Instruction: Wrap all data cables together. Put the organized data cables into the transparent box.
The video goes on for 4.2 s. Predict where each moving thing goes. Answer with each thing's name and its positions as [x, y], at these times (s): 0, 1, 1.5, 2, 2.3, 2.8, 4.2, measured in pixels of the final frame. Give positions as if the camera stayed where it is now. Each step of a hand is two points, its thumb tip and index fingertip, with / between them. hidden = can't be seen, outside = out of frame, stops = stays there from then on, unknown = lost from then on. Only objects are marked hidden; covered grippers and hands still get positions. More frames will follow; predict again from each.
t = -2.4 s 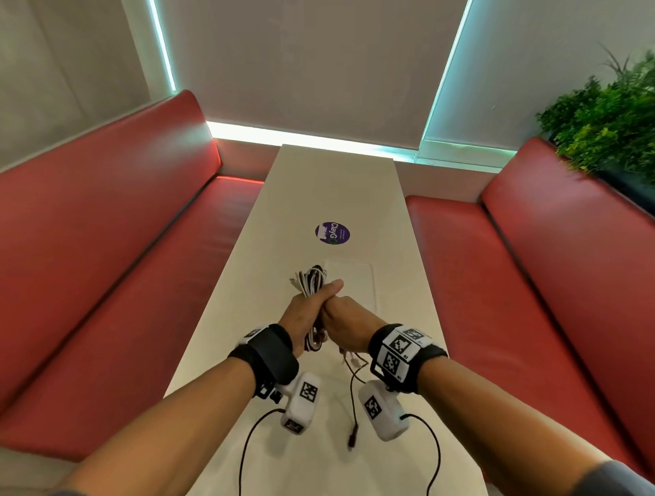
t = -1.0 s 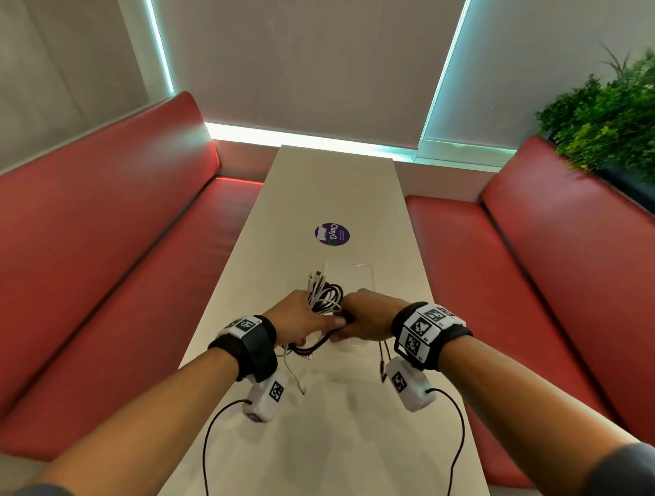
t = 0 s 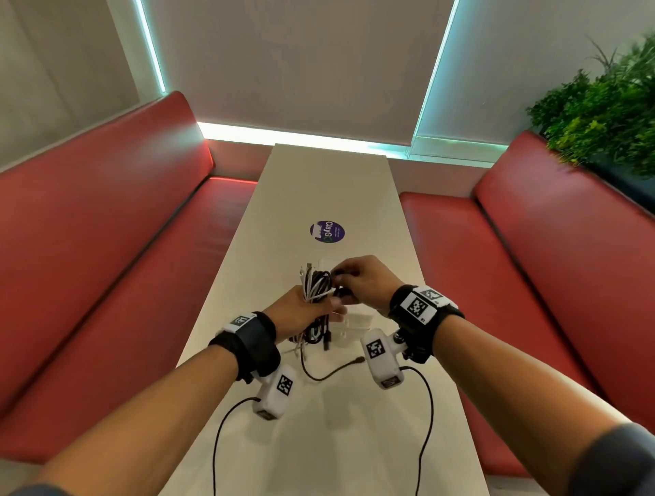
bundle of black and white data cables: [317, 304] [291, 267] [313, 310] [319, 315] [330, 328] [343, 332] [344, 343]
left hand: [341, 301]/[342, 298] [315, 271]/[301, 277] [326, 319]/[325, 318] [345, 322]/[345, 317] [327, 333]/[327, 334] [329, 328]/[332, 325] [330, 343]/[330, 346]
right hand: [339, 278]/[331, 282] [325, 324]/[330, 330] [346, 310]/[349, 317] [336, 309]/[337, 303] [358, 310]/[347, 301] [344, 346]/[343, 330] [344, 347]/[356, 352]

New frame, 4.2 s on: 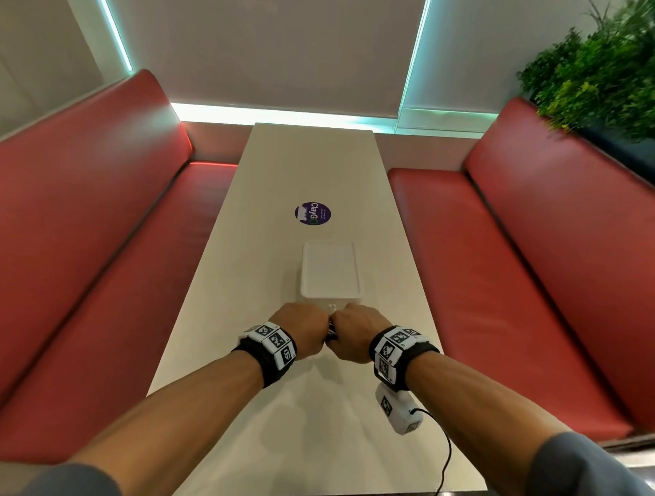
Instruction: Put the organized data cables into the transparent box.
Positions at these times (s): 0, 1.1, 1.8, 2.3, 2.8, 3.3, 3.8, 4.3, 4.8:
bundle of black and white data cables: [331, 328] [335, 284] [333, 281] [331, 284] [343, 281] [343, 340] [343, 322] [327, 322] [322, 323]
transparent plastic drawer: hidden [329, 305] [328, 310] [328, 327] [321, 322] stops
left hand: [316, 329]/[317, 332] [329, 320]/[328, 332] [306, 334]/[301, 342] [306, 355]/[296, 355] [291, 276]/[310, 268] [307, 278]/[313, 268] stops
right hand: [330, 333]/[343, 337] [347, 299]/[351, 304] [344, 296]/[349, 302] [342, 298]/[347, 301] [357, 296]/[361, 299] [368, 339]/[371, 335] [352, 333]/[364, 328] [348, 326]/[349, 333] [336, 335]/[340, 333]

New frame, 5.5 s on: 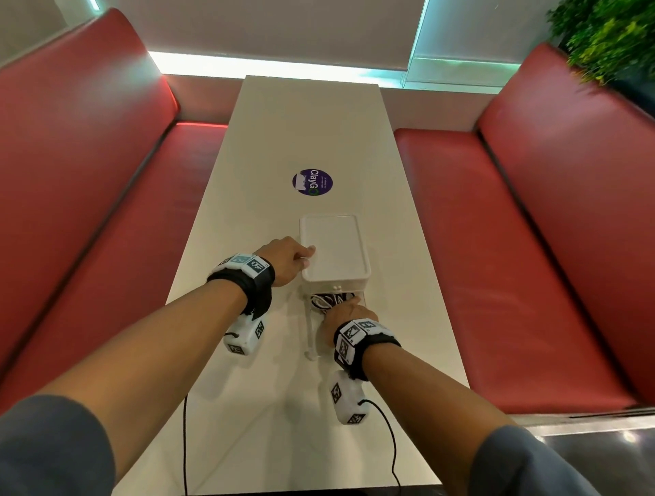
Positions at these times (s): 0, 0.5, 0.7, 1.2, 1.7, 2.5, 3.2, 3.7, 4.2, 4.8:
bundle of black and white data cables: [330, 303] [327, 300] [323, 304] [323, 305] [330, 314] [334, 316] [330, 318] [329, 318] [331, 311] [329, 304]
transparent plastic drawer: [321, 329] [321, 329] [321, 329] [321, 329] [321, 329] [321, 329] [321, 329] [321, 329] [338, 320] [336, 309]
right hand: [333, 319]/[364, 297] [321, 301]/[345, 296] [334, 304]/[341, 310] [337, 302]/[340, 311] [332, 306]/[362, 294] [342, 313]/[361, 297] [329, 325]/[343, 325] [335, 326]/[344, 329] [330, 321]/[346, 329] [322, 296]/[335, 313]

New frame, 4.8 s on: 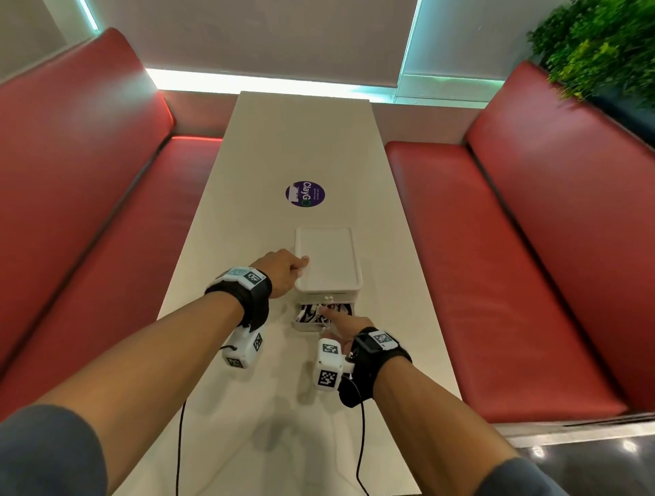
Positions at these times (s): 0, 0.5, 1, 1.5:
right hand: [314, 305]/[327, 323] [305, 310]/[323, 320] [308, 309]/[348, 316] [326, 309]/[341, 311]

